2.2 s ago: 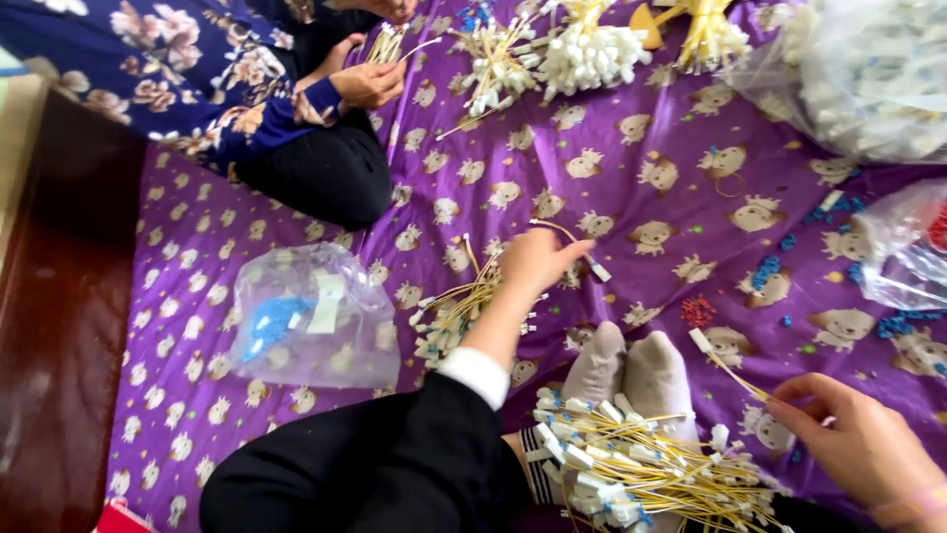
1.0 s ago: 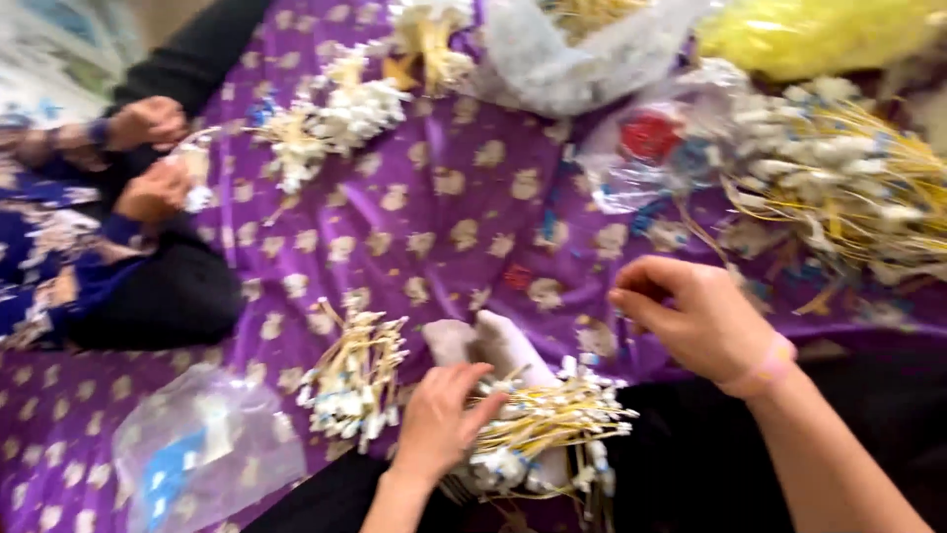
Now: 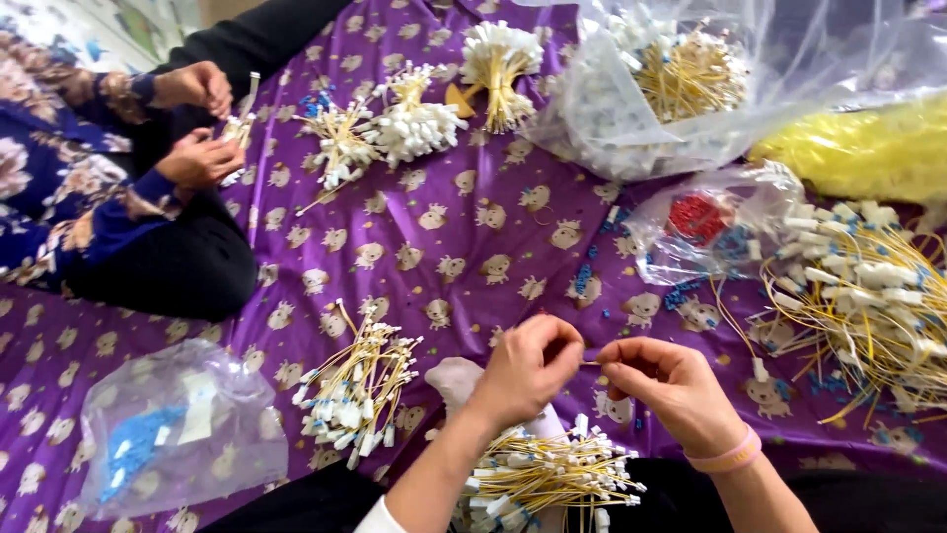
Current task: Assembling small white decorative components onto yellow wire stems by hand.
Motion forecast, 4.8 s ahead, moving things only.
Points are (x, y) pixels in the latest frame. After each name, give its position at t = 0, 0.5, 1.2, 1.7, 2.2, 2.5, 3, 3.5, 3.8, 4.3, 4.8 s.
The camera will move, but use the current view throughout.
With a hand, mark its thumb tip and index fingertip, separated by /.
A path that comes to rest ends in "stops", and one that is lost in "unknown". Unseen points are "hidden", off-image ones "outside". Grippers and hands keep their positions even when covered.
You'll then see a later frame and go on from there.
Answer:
yellow wire with white connectors: (589, 364) (589, 387) (599, 394) (596, 398) (597, 400) (597, 396) (552, 367) (515, 331) (521, 327) (550, 380) (542, 382)
yellow wire with white connectors: hidden hidden hidden hidden hidden hidden hidden (544, 423) (563, 409) (584, 392) (582, 392)
left hand: (575, 350)/(577, 355) (577, 394)/(586, 379) (597, 391)/(601, 383) (588, 383)/(596, 382) (584, 386)/(597, 381) (585, 391)/(595, 382) (571, 384)/(570, 370) (544, 334)/(544, 331) (544, 330)/(544, 328) (586, 377)/(588, 374) (573, 388)/(584, 380)
right hand: (613, 375)/(600, 363) (610, 384)/(596, 378) (611, 371)/(599, 369) (604, 374)/(591, 381) (599, 381)/(588, 388) (599, 380)/(589, 388) (588, 398)/(585, 398) (567, 426)/(570, 419) (576, 408)/(571, 397) (588, 371)/(579, 372) (591, 377)/(586, 368)

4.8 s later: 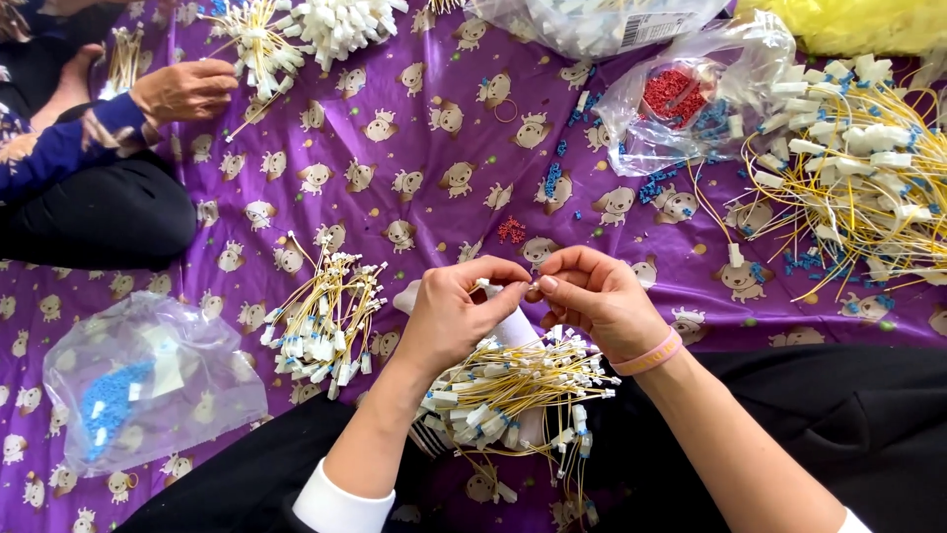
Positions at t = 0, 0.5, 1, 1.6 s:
yellow wire with white connectors: (487, 287) (499, 306) (484, 280) (352, 281)
left hand: (521, 291)/(532, 281) (525, 284)/(538, 280) (525, 307)/(527, 290) (400, 267)/(421, 289)
right hand: (544, 277)/(539, 268) (542, 278)/(536, 288) (529, 296)/(523, 300) (501, 343)/(499, 323)

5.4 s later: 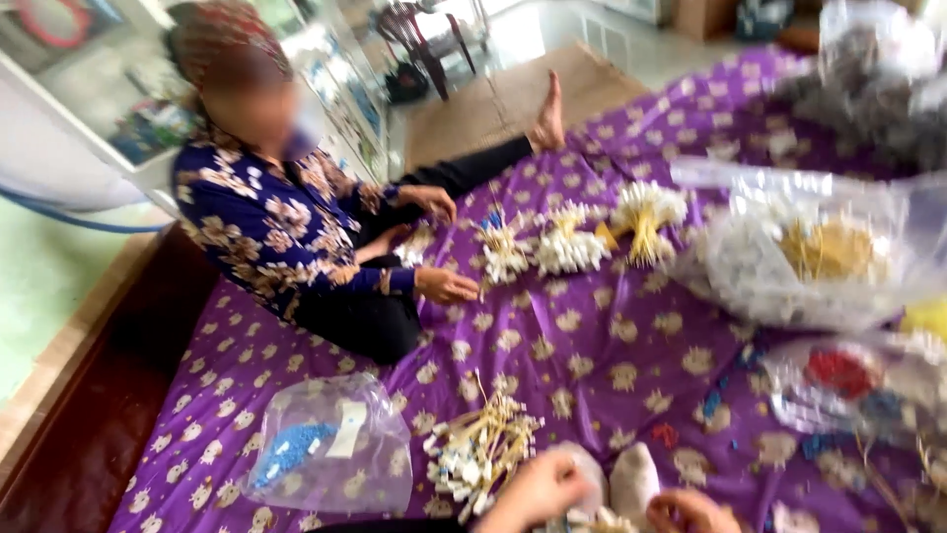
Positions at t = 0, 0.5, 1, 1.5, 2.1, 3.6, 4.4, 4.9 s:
yellow wire with white connectors: hidden (684, 463) (634, 466) (612, 491) (607, 513) (620, 473) (641, 486) (645, 480)
left hand: (582, 484)/(572, 477) (529, 405)/(511, 374) (663, 375)/(662, 374) (647, 385)/(643, 383) (637, 390)/(637, 389) (716, 393)/(717, 399) (642, 394)/(637, 396) (648, 396)/(641, 398)
right hand: (656, 514)/(656, 505) (670, 485)/(662, 480) (647, 468)/(643, 469) (633, 486)/(620, 486) (626, 496)/(612, 501) (616, 467)/(614, 474) (675, 481)/(666, 478) (672, 465)/(663, 465)

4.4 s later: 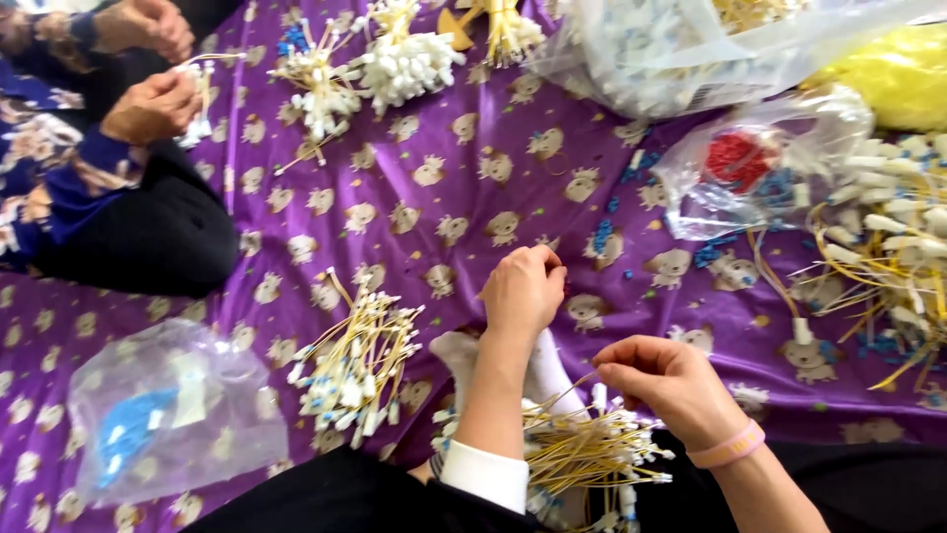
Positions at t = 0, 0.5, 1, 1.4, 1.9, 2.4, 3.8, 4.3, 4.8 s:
yellow wire with white connectors: (567, 391) (569, 385) (600, 344) (615, 359) (625, 364) (623, 363) (560, 341) (556, 271) (592, 324)
yellow wire with white connectors: hidden hidden hidden hidden hidden hidden (589, 391) (567, 392) (577, 384)
left hand: (558, 272)/(553, 274) (567, 269)/(560, 271) (588, 335)/(586, 340) (609, 350)/(615, 340) (620, 358)/(627, 354) (615, 356)/(627, 354) (565, 355)/(577, 331) (586, 272)/(581, 269) (625, 346)/(615, 346)
right hand: (603, 376)/(594, 372) (597, 360)/(589, 359) (616, 342)/(603, 343) (627, 340)/(611, 343) (629, 337)/(618, 336) (629, 341)/(622, 356) (599, 399)/(589, 381) (591, 390)/(582, 383) (623, 346)/(607, 352)

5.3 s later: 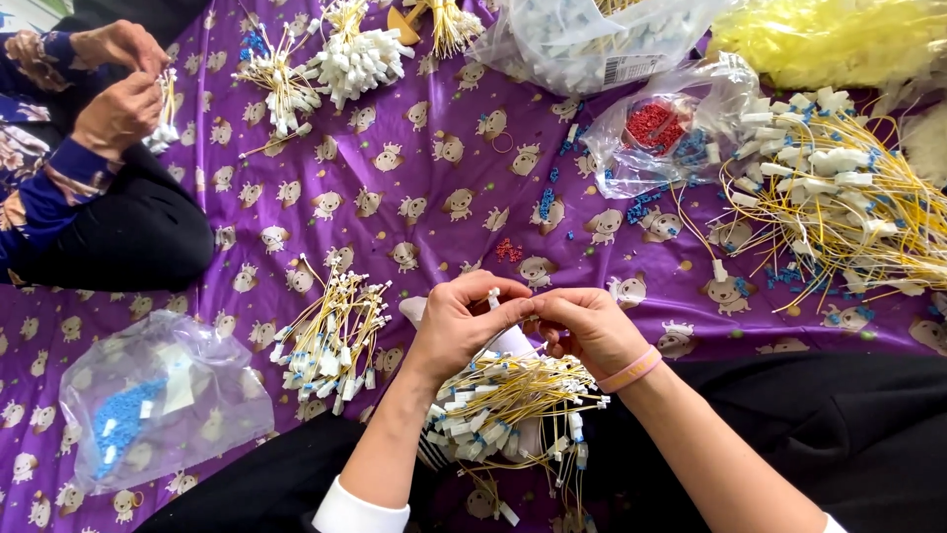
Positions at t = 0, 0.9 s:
yellow wire with white connectors: (493, 299) (490, 322)

